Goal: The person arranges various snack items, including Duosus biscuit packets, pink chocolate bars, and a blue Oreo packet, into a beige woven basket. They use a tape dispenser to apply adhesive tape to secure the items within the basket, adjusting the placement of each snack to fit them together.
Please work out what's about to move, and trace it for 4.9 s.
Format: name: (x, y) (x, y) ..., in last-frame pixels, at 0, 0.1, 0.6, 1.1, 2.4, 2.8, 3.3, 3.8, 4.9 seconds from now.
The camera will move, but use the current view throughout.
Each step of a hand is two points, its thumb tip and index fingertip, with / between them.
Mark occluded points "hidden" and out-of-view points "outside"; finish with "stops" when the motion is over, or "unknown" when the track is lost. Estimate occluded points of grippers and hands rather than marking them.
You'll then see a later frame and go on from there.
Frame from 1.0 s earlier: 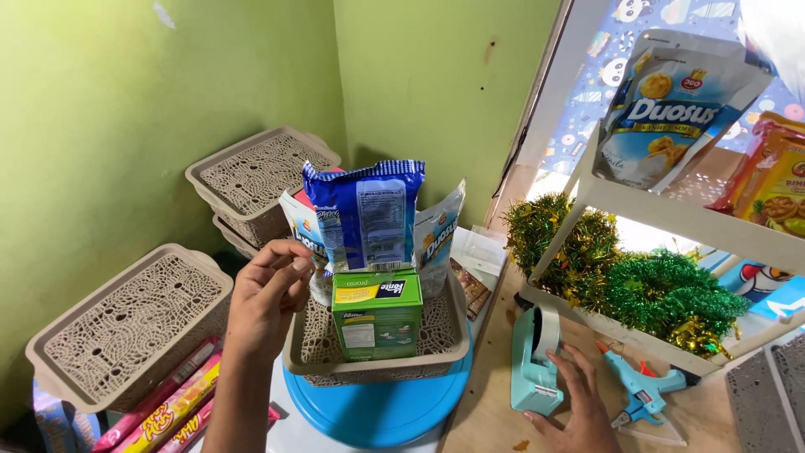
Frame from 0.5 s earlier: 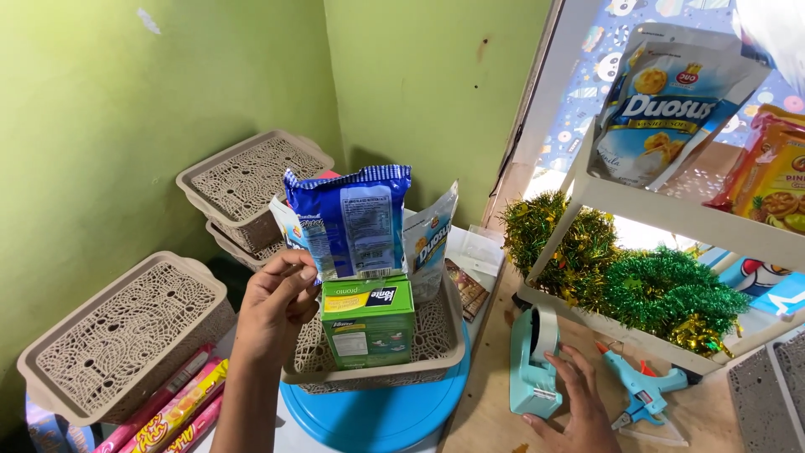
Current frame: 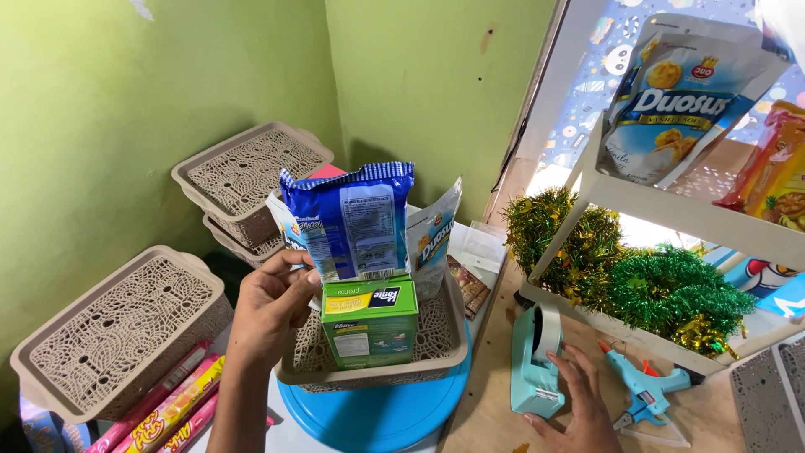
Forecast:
left hand: (317, 275)/(315, 267) (319, 274)/(317, 270) (324, 281)/(330, 299) (325, 298)/(332, 305) outside/(480, 433) (385, 402)/(360, 368) (404, 420)/(384, 394) (387, 422)/(366, 400) (297, 382)/(276, 364)
right hand: (526, 415)/(549, 354) (526, 415)/(548, 354) (525, 416)/(549, 354) (525, 415)/(548, 353) (525, 412)/(548, 350) (525, 411)/(546, 351) (523, 414)/(545, 351) (525, 411)/(546, 353) (454, 327)/(457, 312)

